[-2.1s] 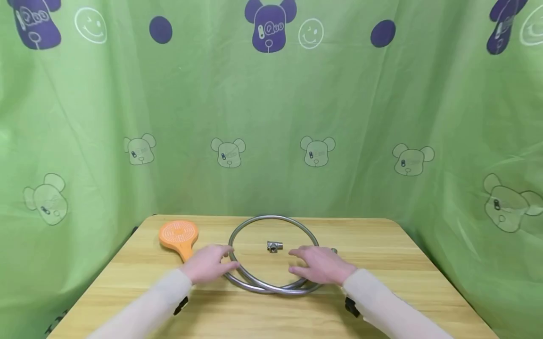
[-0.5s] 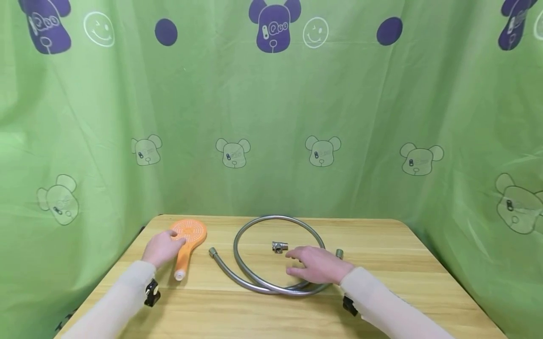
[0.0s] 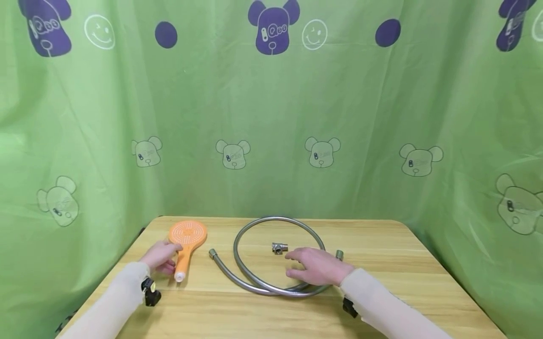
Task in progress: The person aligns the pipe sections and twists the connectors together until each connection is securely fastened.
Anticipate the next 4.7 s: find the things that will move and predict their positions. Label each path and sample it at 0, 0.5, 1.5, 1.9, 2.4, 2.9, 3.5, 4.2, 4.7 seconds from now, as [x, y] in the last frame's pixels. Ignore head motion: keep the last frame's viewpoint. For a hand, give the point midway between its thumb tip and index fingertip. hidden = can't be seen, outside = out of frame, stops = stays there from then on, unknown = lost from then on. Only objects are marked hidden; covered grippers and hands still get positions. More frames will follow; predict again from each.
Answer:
left hand: [194, 249] [199, 251] [207, 248] [208, 248] [211, 248] stops
right hand: [298, 262] [296, 265] [296, 266] [294, 266] [279, 260] [258, 260] [240, 261] [234, 262] [233, 262]

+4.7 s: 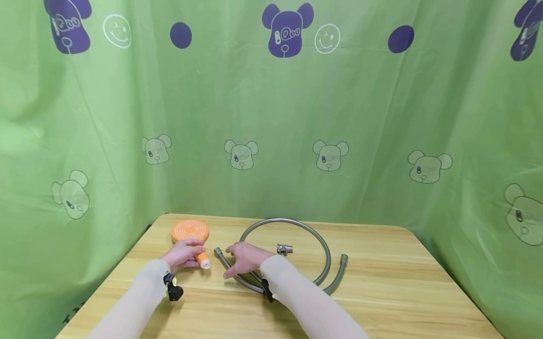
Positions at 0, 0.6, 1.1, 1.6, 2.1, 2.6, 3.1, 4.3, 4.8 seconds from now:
orange shower head: [192, 238] [192, 238] [193, 238] [191, 239] [187, 240] [182, 240] [180, 235] [178, 226] [176, 224]
left hand: [219, 245] [219, 246] [219, 246] [219, 246] [216, 245] [212, 244] [210, 240] [210, 232] [209, 230]

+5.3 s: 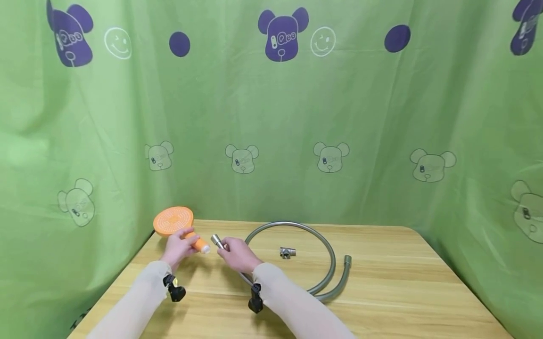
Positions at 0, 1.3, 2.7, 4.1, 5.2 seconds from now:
orange shower head: [178, 227] [169, 222] [172, 216] stops

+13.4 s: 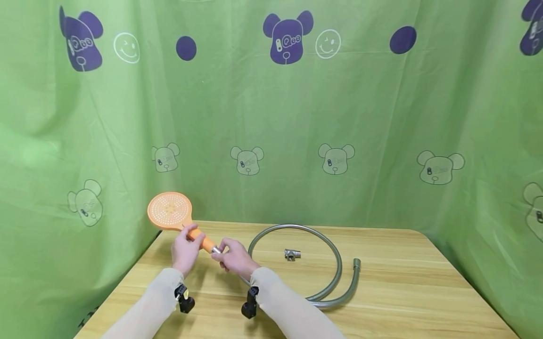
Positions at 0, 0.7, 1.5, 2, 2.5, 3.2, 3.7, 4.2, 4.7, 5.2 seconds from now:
orange shower head: [176, 218] [176, 218] [180, 217] [182, 219] [183, 220] [185, 222] [187, 224] [186, 229] [187, 234] [188, 239]
left hand: [216, 228] [216, 229] [218, 226] [217, 228] [218, 229] [219, 231] [220, 233] [220, 237] [220, 242] [221, 245]
right hand: [229, 254] [230, 254] [231, 254] [232, 253] [238, 252] [251, 252] [262, 253] [274, 255] [280, 256] [281, 257]

